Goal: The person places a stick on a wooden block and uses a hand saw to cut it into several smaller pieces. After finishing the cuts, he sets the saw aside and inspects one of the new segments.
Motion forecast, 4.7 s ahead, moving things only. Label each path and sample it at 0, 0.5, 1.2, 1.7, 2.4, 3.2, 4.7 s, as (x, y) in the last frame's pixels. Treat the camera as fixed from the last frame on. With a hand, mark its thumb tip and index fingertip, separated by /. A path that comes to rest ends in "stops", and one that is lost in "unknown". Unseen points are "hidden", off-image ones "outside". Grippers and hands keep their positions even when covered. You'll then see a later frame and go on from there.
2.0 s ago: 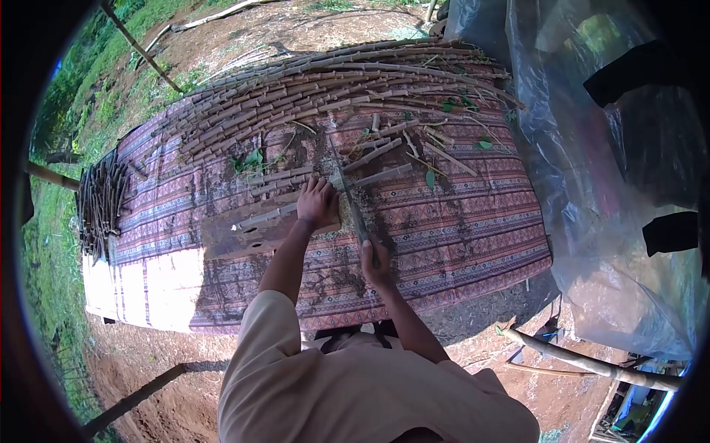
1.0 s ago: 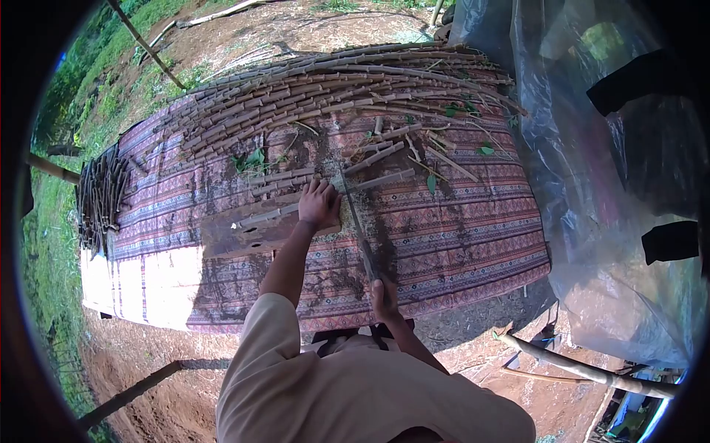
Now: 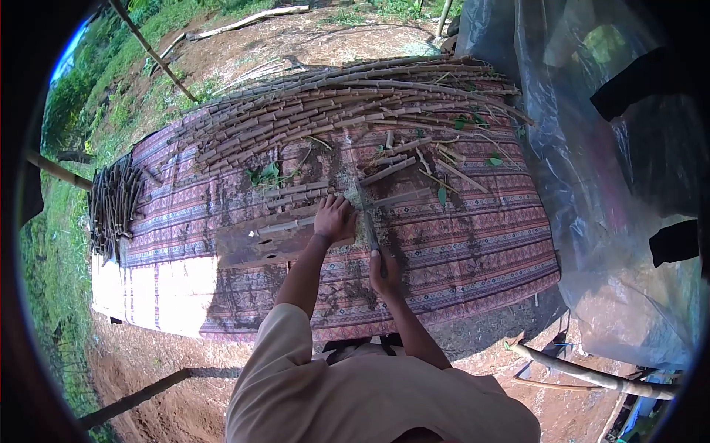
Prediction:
hand saw: (367, 217) (357, 230) (358, 225) (354, 214) (354, 210) (356, 215) (354, 208)
left hand: (356, 214)/(347, 209) (343, 212)/(334, 210) (345, 208)/(335, 207) (343, 207)/(334, 205) (346, 210)/(336, 207) stops
right hand: (375, 251)/(372, 258) (367, 266)/(366, 271) (370, 260)/(369, 268) (367, 245)/(365, 250) (363, 242)/(360, 249) (368, 247)/(365, 254) (360, 235)/(358, 243)

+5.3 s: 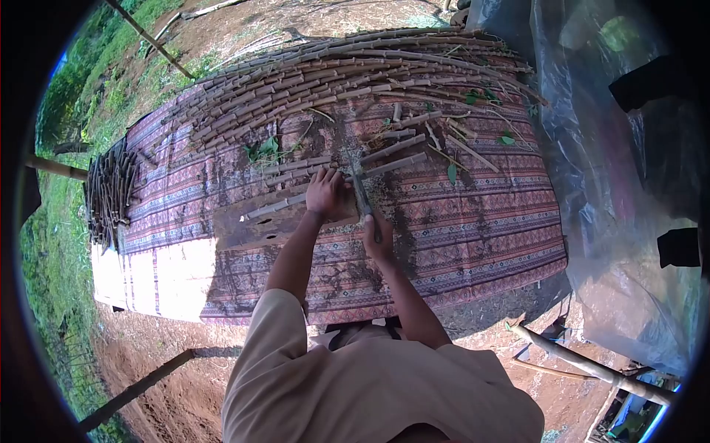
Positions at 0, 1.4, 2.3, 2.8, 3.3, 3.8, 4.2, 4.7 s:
hand saw: (358, 185) (359, 185) (361, 191) (363, 194) (361, 194) (361, 194) (360, 198) (362, 204)
right hand: (369, 217)/(365, 222) (372, 220)/(367, 224) (373, 223)/(369, 231) (374, 229)/(369, 235) (370, 229)/(367, 230) (374, 231)/(371, 234) (372, 233)/(369, 238) (371, 239)/(368, 244)

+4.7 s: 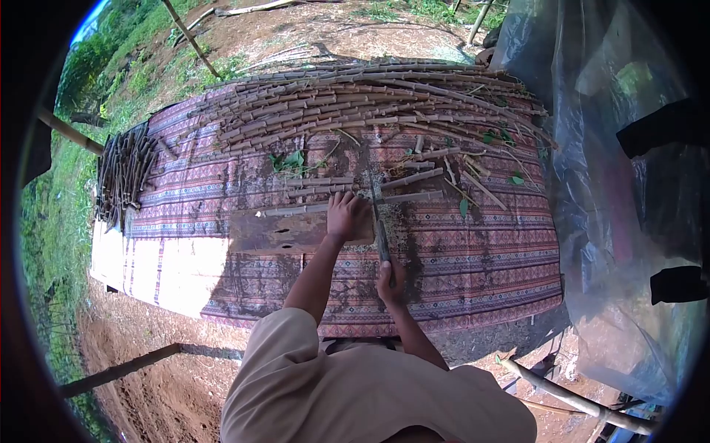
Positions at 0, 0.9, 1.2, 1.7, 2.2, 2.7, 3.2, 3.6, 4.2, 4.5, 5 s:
hand saw: (379, 227) (382, 241) (380, 233) (383, 246) (383, 236) (382, 229) (383, 246) (382, 242) (381, 236) (386, 244) (383, 233)
right hand: (385, 260)/(380, 265) (387, 274)/(382, 278) (387, 270)/(383, 277) (391, 284)/(386, 287) (389, 272)/(387, 280) (389, 262)/(384, 272) (389, 285)/(385, 292) (388, 278)/(381, 280) (386, 272)/(381, 276) (393, 279)/(388, 284) (390, 270)/(385, 274)

